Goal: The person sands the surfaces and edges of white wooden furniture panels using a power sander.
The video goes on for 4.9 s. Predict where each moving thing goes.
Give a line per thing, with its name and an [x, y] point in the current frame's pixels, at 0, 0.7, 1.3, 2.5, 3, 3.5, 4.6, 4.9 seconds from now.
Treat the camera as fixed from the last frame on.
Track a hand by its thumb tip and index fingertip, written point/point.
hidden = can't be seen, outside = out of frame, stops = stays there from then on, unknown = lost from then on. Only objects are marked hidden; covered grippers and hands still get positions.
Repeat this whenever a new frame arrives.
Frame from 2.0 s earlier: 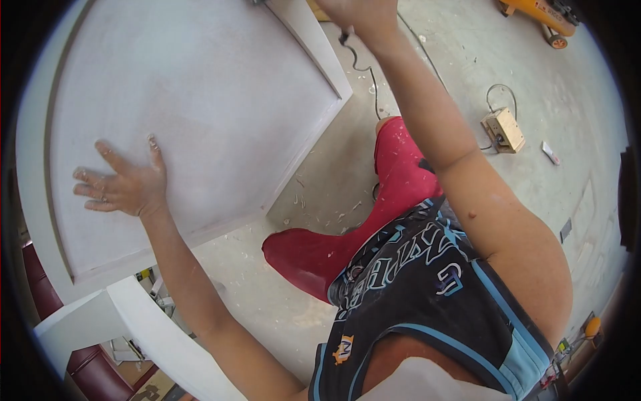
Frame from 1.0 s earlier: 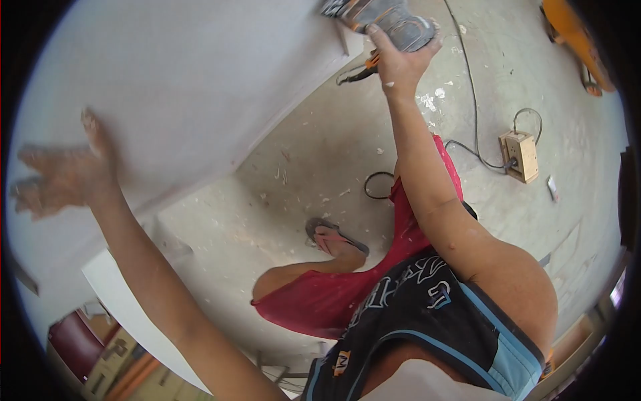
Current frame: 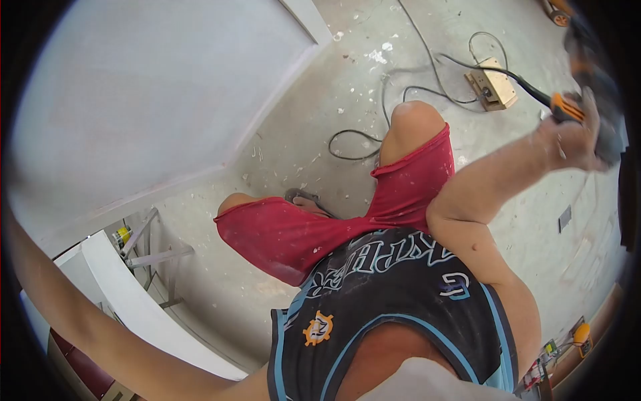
grey and orange corded power sander: outside [439, 15] outside outside hidden hidden hidden hidden

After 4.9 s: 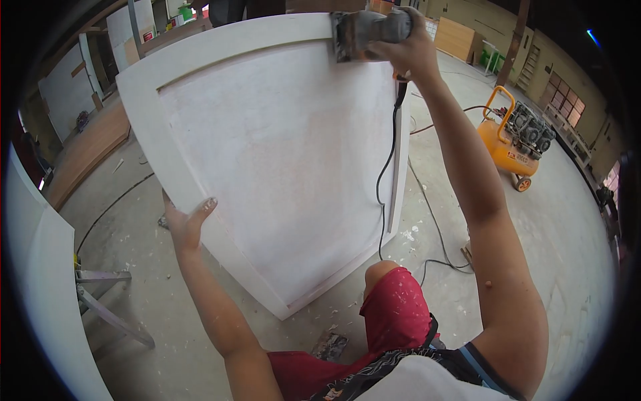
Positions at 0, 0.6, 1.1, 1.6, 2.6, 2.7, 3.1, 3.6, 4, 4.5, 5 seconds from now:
grey and orange corded power sander: [369, 36] [245, 52] [231, 36] [325, 23] [423, 48] [409, 45] [318, 14] [116, 112] [131, 105] [142, 193] [169, 221]
left hand: [214, 201]/[177, 172] [214, 200]/[181, 170] [213, 200]/[179, 171] [205, 206]/[173, 188] [199, 247]/[199, 241] [218, 246]/[208, 243] [248, 249]/[218, 233] [247, 256]/[214, 239] [248, 258]/[215, 240] [261, 281]/[243, 255] [258, 303]/[205, 262]
right hand: [372, 43]/[401, 6] [278, 66]/outside [241, 33]/outside [348, 25]/outside [425, 53]/[442, 32] [414, 52]/[433, 28] [326, 26]/outside [138, 109]/[104, 44] [132, 78]/[105, 14] [163, 196]/[125, 174] [200, 234]/[156, 210]

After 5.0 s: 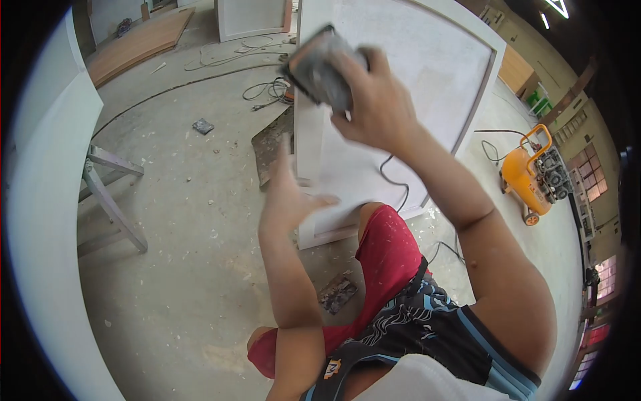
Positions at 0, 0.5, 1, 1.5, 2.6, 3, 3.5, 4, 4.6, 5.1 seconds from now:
grey and orange corded power sander: [324, 70] [329, 131] [327, 111] [326, 146] [305, 244] [306, 247] [306, 252] [321, 249] [339, 242] [339, 243]
left hand: [330, 201]/[283, 148] [354, 162]/[313, 129] [337, 134]/[328, 97] [333, 149]/[329, 120] [315, 246]/[285, 266] [313, 249]/[288, 270] [310, 254]/[292, 270] [321, 254]/[314, 253] [338, 248]/[329, 251] [343, 249]/[329, 256]
right hand: [341, 97]/[326, 53] [383, 156]/[378, 110] [391, 177]/[428, 170] [389, 180]/[400, 182] [365, 211]/[400, 190] [366, 232]/[384, 205] [382, 227]/[380, 214] [421, 211]/[418, 212] [438, 210]/[434, 211] [470, 237]/[474, 239]

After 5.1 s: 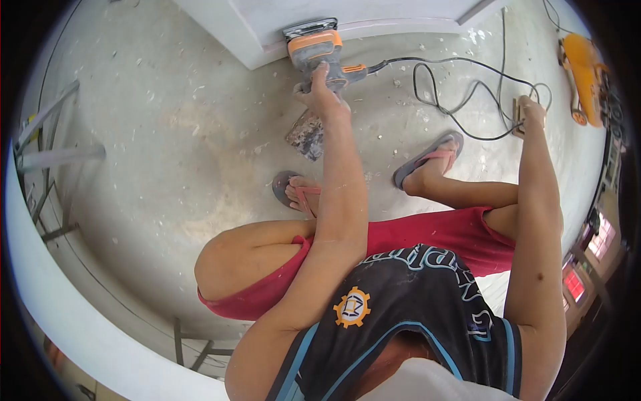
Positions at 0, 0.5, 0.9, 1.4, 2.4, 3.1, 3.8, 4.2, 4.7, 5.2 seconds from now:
grey and orange corded power sander: [317, 56] [378, 39] [448, 44] [451, 33] [333, 41] [354, 37] [355, 35] [338, 42] [308, 42] [411, 23]
left hand: [321, 66]/[304, 75] [384, 47]/[379, 45] [460, 35]/[444, 37] [362, 66]/[352, 70] [317, 225]/[310, 228] [309, 220]/[300, 222] [291, 175]/[278, 173] [251, 108]/[233, 98] outside unknown
right hand: [524, 98]/[527, 102] [414, 80]/[428, 51] [463, 66]/[467, 46] [457, 40]/[477, 20] [341, 39]/outside [364, 40]/outside [368, 39]/outside [349, 46]/outside [320, 68]/[321, 7] [423, 40]/outside

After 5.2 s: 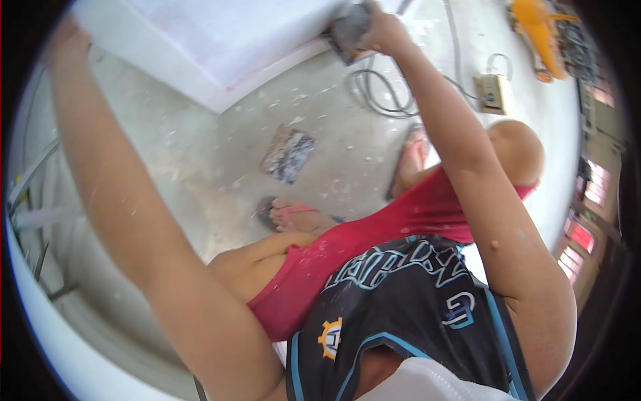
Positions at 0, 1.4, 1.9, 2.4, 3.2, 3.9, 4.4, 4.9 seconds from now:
grey and orange corded power sander: [351, 32] [190, 11] outside hidden hidden hidden hidden hidden
right hand: [364, 45]/[365, 4] [241, 18]/outside unknown

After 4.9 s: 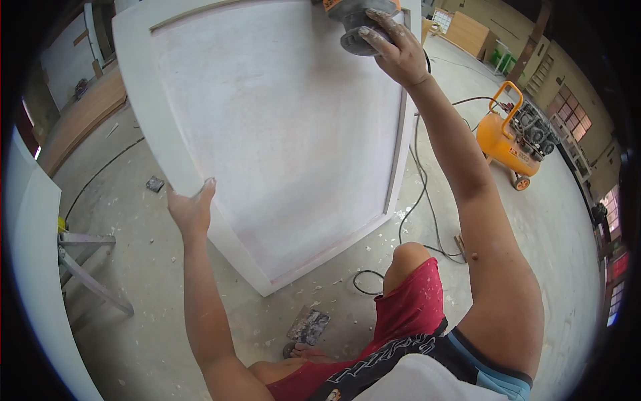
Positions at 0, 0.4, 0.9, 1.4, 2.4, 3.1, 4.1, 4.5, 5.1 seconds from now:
grey and orange corded power sander: [361, 22] [439, 34] [423, 39] [407, 44] [416, 50] [418, 40] [416, 159] [475, 144] [421, 176]
left hand: [210, 180]/[188, 172] [208, 181]/[185, 170] [210, 179]/[188, 174] [214, 181]/[188, 175] [220, 183]/[194, 176] [223, 183]/[196, 176] [224, 177]/[195, 166] [405, 227]/[391, 191] [435, 297]/[428, 296]
right hand: [371, 38]/[353, 31] [437, 47]/[453, 25] [424, 37]/[442, 5] [386, 51]/[387, 18] [388, 62]/[393, 29] [392, 49]/[393, 17] [406, 175]/[421, 156] [469, 149]/[481, 118] [430, 161]/[401, 164]

